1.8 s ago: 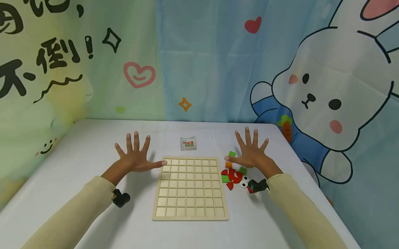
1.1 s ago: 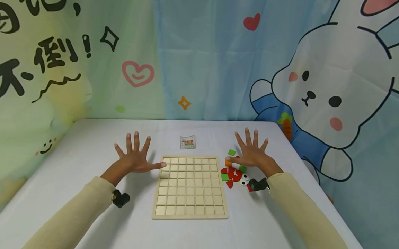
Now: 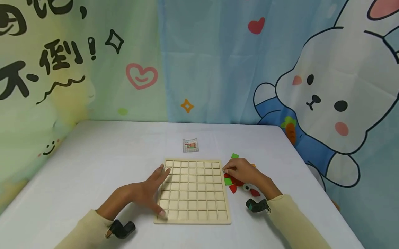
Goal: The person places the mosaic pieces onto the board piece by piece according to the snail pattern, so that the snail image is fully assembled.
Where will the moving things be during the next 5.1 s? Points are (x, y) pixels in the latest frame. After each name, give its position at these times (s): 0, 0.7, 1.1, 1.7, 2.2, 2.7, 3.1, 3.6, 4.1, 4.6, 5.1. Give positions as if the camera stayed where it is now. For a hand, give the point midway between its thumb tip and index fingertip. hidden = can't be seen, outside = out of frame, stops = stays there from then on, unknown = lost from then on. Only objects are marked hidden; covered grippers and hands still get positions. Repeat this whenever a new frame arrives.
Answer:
red quarter-circle mosaic piece: (226, 176) (226, 175) (226, 170) (223, 163) (223, 162) (216, 168) (210, 173) (210, 176) stops
right hand: (228, 169) (230, 173) (229, 168) (226, 161) (225, 161) (218, 165) (212, 170) (213, 172) (211, 176) (212, 176) (213, 173)

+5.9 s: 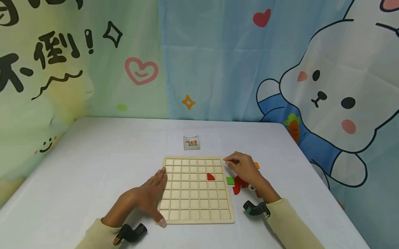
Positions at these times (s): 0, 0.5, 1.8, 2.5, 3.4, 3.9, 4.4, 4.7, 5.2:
red quarter-circle mosaic piece: hidden hidden (242, 160) (240, 160) (238, 160) (236, 159) (231, 161) (225, 166) (217, 170)
right hand: (229, 160) (240, 156) (248, 158) (244, 157) (241, 157) (240, 157) (235, 158) (229, 161) (221, 166)

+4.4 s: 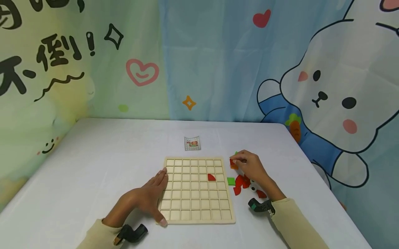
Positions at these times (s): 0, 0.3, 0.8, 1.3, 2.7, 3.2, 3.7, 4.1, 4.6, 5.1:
red quarter-circle mosaic piece: (232, 162) (225, 166) (218, 171) (213, 179) (211, 184) stops
right hand: (235, 158) (230, 161) (222, 166) (217, 174) (216, 181) (215, 182) (216, 179) (216, 179) (221, 172) (228, 165)

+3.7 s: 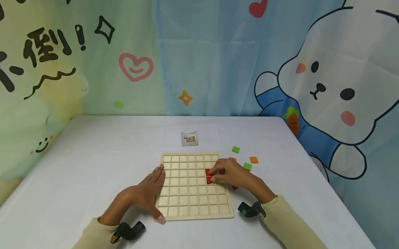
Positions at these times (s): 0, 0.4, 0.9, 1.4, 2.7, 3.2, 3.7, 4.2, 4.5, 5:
orange square mosaic piece: (233, 159) (233, 159) hidden hidden (232, 161) (231, 160) (229, 157) (221, 160) (215, 161) (209, 168)
right hand: (214, 175) (214, 175) (218, 168) (226, 160) (235, 160) (235, 158) (232, 157) (225, 159) (220, 160) (212, 166)

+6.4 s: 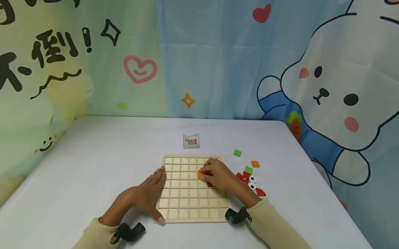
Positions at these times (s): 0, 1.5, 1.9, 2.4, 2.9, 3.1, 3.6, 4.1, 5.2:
right hand: (205, 173) (208, 167) (216, 165) (230, 163) (245, 160) (252, 160) (259, 161) (258, 161) (252, 160)

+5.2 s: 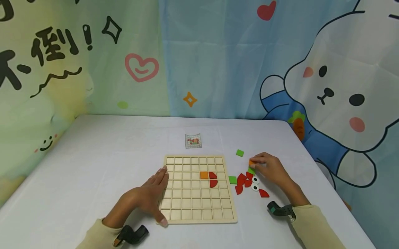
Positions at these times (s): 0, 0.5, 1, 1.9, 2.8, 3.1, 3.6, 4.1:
orange square mosaic piece: (252, 163) (244, 164) (234, 166) (215, 177) (203, 184) stops
right hand: (255, 161) (247, 162) (237, 165) (218, 176) (207, 182) stops

